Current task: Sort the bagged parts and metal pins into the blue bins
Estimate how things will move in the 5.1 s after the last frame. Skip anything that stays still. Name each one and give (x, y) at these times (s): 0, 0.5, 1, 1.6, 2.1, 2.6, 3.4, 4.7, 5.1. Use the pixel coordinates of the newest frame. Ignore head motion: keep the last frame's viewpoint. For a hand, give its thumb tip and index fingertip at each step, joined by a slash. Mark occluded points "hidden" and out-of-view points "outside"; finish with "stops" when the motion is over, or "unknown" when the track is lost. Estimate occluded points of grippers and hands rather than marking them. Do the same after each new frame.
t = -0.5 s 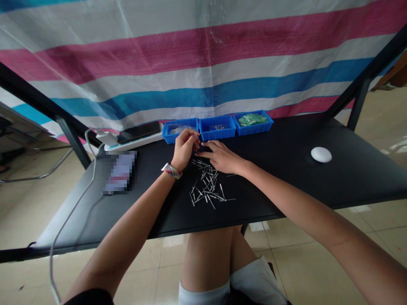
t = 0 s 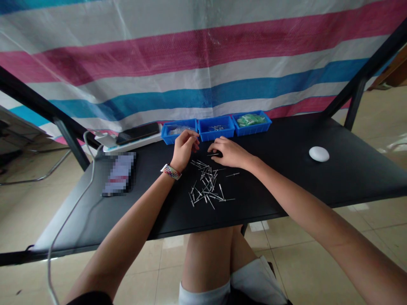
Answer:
thin metal pin: (213, 154) (211, 146) (211, 141) (212, 140) (213, 139) (210, 123) hidden hidden hidden
left hand: (198, 137)/(198, 137) (206, 143)/(207, 148) (208, 142)/(206, 143) (210, 143)/(206, 144) (211, 144)/(206, 143) (202, 141)/(202, 139) (198, 137)/(198, 137) (205, 142)/(208, 144) (209, 142)/(208, 147)
right hand: (214, 156)/(209, 154) (217, 146)/(215, 147) (213, 141)/(215, 141) (214, 140)/(217, 138) (215, 139)/(217, 138) (218, 133)/(213, 126) (210, 157)/(200, 160) (215, 143)/(214, 143) (216, 143)/(215, 143)

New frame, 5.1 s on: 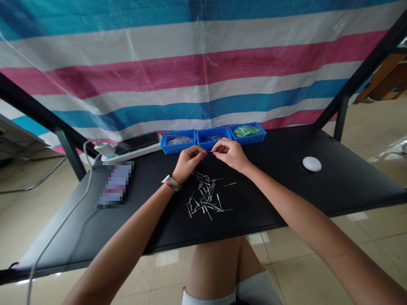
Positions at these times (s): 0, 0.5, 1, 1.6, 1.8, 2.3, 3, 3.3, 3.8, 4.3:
thin metal pin: (210, 152) (211, 150) (212, 148) (224, 140) (227, 138) (217, 140) hidden hidden hidden hidden
thin metal pin: hidden hidden hidden hidden hidden hidden (200, 169) (205, 166) (208, 163) (209, 156)
left hand: (207, 152)/(206, 157) (209, 152)/(207, 153) (208, 151)/(205, 153) (202, 152)/(202, 151) (202, 153)/(203, 151) (201, 152)/(202, 151) (200, 149)/(201, 150) (202, 150)/(203, 152) (204, 156)/(206, 158) (206, 157)/(208, 159)
right hand: (214, 153)/(213, 153) (213, 149)/(215, 148) (214, 148)/(215, 146) (221, 140)/(224, 141) (226, 137)/(227, 138) (221, 141)/(219, 142) (208, 167)/(198, 173) (211, 164)/(208, 167) (214, 163)/(209, 162) (213, 157)/(212, 158)

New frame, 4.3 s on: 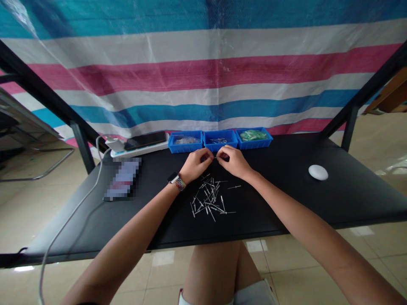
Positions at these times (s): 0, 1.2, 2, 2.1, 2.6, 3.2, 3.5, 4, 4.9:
thin metal pin: hidden hidden hidden hidden (210, 169) (214, 157) (214, 152) (222, 141) hidden
left hand: (212, 159)/(214, 161) (212, 151)/(210, 156) (205, 152)/(205, 152) (204, 151)/(204, 151) (204, 151)/(204, 152) (213, 154)/(211, 160) (211, 153)/(210, 156) (207, 151)/(209, 151) (203, 149)/(204, 149)
right hand: (219, 158)/(218, 160) (220, 152)/(222, 150) (212, 168)/(200, 169) (211, 170)/(197, 171) (212, 166)/(205, 169) (216, 159)/(214, 155) (217, 154)/(218, 152) (227, 143)/(229, 139) (220, 165)/(207, 167)

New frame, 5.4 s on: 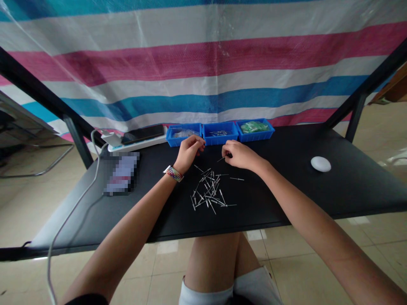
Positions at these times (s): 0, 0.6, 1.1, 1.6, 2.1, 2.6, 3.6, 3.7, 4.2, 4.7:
thin metal pin: (221, 159) (215, 148) (215, 145) hidden hidden hidden hidden hidden hidden hidden
thin metal pin: (199, 169) (199, 169) (199, 169) (199, 169) (209, 163) (218, 158) (217, 147) (216, 146) (223, 136) (218, 138)
left hand: (203, 143)/(205, 145) (214, 146)/(210, 152) (213, 148)/(210, 147) (203, 141)/(204, 145) (199, 139)/(201, 143) (202, 140)/(202, 144) (216, 149)/(211, 151) (216, 150)/(211, 150) (213, 149)/(209, 145) (211, 148)/(209, 145)
right hand: (228, 157)/(225, 159) (221, 149)/(220, 148) (218, 146)/(220, 145) (226, 140)/(222, 135) (205, 172)/(193, 171) (225, 154)/(217, 155) (221, 148)/(220, 147) (219, 148)/(219, 147) (225, 137)/(226, 138) (224, 143)/(220, 144)

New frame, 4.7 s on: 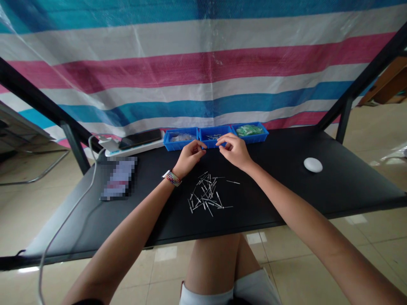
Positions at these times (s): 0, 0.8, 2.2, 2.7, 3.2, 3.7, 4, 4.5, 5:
thin metal pin: hidden (205, 163) (213, 149) (212, 150) (222, 139) hidden hidden hidden hidden
thin metal pin: hidden hidden hidden hidden hidden hidden (208, 175) (211, 159) (211, 150)
left hand: (207, 151)/(206, 149) (204, 146)/(205, 152) (212, 150)/(207, 154) (211, 150)/(207, 151) (207, 149)/(206, 148) (206, 149)/(205, 149) (206, 148)/(205, 149) (208, 149)/(206, 159) (210, 151)/(205, 156)
right hand: (221, 147)/(217, 147) (212, 163)/(212, 164) (215, 151)/(218, 149) (213, 151)/(216, 149) (225, 141)/(223, 140) (214, 170)/(206, 174) (213, 174)/(210, 176) (215, 159)/(215, 159) (213, 153)/(214, 150)

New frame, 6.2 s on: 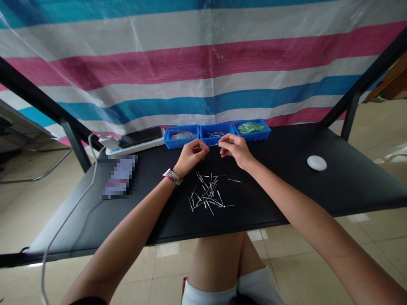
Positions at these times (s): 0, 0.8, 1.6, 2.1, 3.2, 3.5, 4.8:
thin metal pin: hidden (210, 175) (212, 149) (212, 147) (213, 149) (212, 149) hidden
right hand: (218, 143)/(221, 142) (216, 172)/(210, 174) (216, 150)/(217, 150) (215, 148)/(217, 146) (214, 151)/(216, 148) (214, 151)/(215, 148) (208, 175)/(210, 175)

